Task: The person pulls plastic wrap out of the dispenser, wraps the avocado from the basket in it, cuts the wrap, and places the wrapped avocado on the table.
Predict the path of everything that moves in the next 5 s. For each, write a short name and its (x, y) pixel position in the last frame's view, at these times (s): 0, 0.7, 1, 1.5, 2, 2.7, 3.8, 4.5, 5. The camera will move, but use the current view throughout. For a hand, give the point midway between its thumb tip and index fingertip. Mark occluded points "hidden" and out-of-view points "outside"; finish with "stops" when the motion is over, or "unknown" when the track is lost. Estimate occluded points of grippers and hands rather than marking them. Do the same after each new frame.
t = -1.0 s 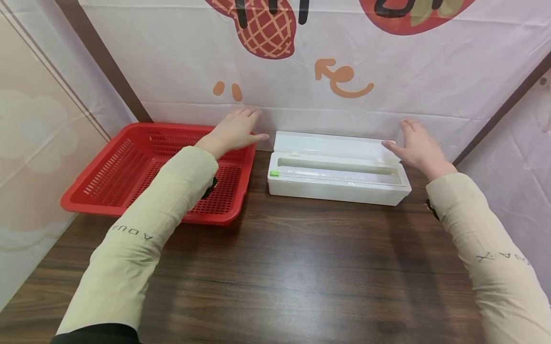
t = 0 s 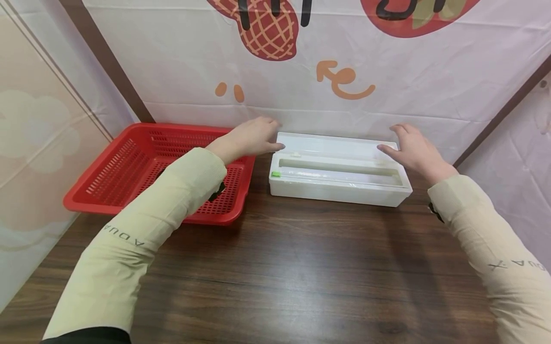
left hand: (271, 137) (280, 147) (283, 152) (285, 160) (286, 166) (286, 174) (286, 184) stops

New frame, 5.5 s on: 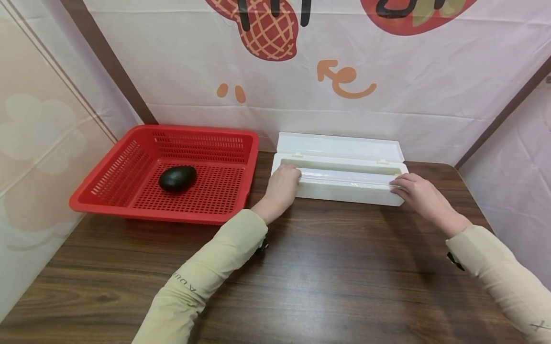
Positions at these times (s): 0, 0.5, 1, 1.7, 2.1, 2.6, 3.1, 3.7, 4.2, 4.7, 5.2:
clear plastic wrap: (345, 179) (345, 179) (346, 178) (346, 174) (346, 173) (346, 171) (346, 170) stops
left hand: (283, 182) (283, 182) (281, 180) (283, 172) (282, 169) (282, 165) (282, 161) (279, 158) (279, 157) stops
right hand: (380, 188) (382, 187) (381, 186) (385, 181) (386, 177) (391, 175) (392, 173) (392, 171) stops

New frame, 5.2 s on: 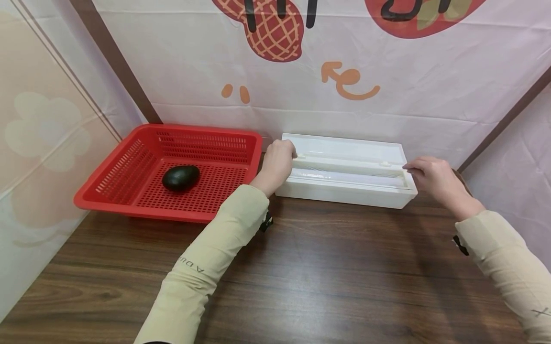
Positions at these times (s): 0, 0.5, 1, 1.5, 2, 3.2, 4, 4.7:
left hand: (282, 154) (281, 152) (281, 150) (281, 149) (281, 147) (283, 143) (281, 141) (281, 138)
right hand: (397, 169) (398, 168) (398, 166) (397, 164) (399, 162) (404, 156) (405, 153) (407, 151)

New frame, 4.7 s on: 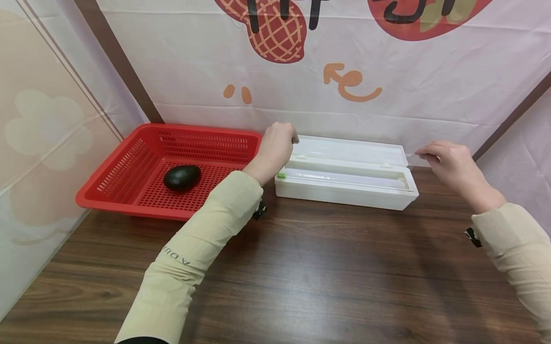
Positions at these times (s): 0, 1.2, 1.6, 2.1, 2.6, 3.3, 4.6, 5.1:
left hand: (282, 139) (283, 135) (283, 134) (281, 132) (281, 130) (281, 129) (284, 124) (285, 121)
right hand: (409, 153) (412, 149) (413, 148) (415, 146) (416, 145) (417, 144) (425, 141) (428, 139)

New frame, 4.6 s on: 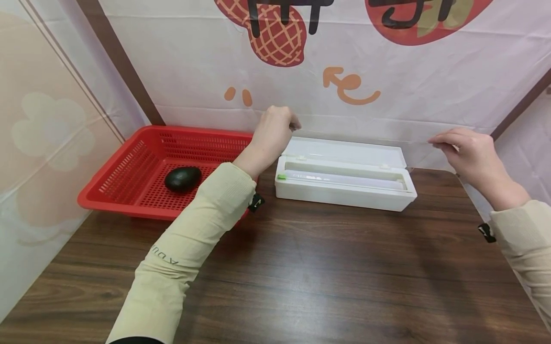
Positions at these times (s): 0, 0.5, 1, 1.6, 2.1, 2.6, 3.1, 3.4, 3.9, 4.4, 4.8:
clear plastic wrap: (356, 157) (357, 156) (357, 155) (357, 154) (359, 151) (358, 150) (360, 148) (360, 146) (361, 144) (362, 142) (363, 140)
left hand: (284, 126) (285, 123) (285, 121) (287, 117) (287, 114) (286, 111) (286, 109) (286, 106) (288, 102) (289, 99) (288, 95)
right hand: (422, 143) (426, 141) (428, 139) (433, 137) (436, 131) (441, 128) (444, 125) (445, 123) (449, 118) (456, 114) (460, 111)

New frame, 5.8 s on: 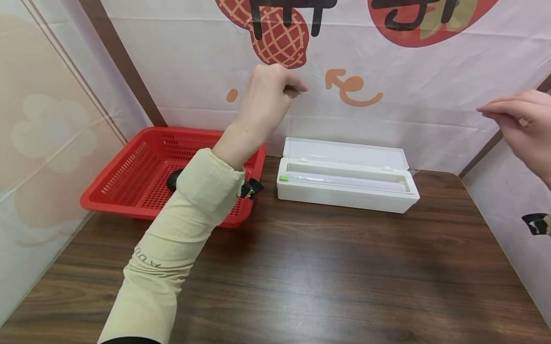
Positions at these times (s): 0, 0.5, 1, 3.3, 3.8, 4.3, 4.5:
clear plastic wrap: (368, 139) (371, 137) (373, 135) (381, 150) (382, 162) (378, 167) (375, 171)
left hand: (291, 90) (291, 86) (292, 83) (286, 110) (281, 130) (280, 137) (281, 142)
right hand: (477, 106) (484, 103) (493, 99) unknown

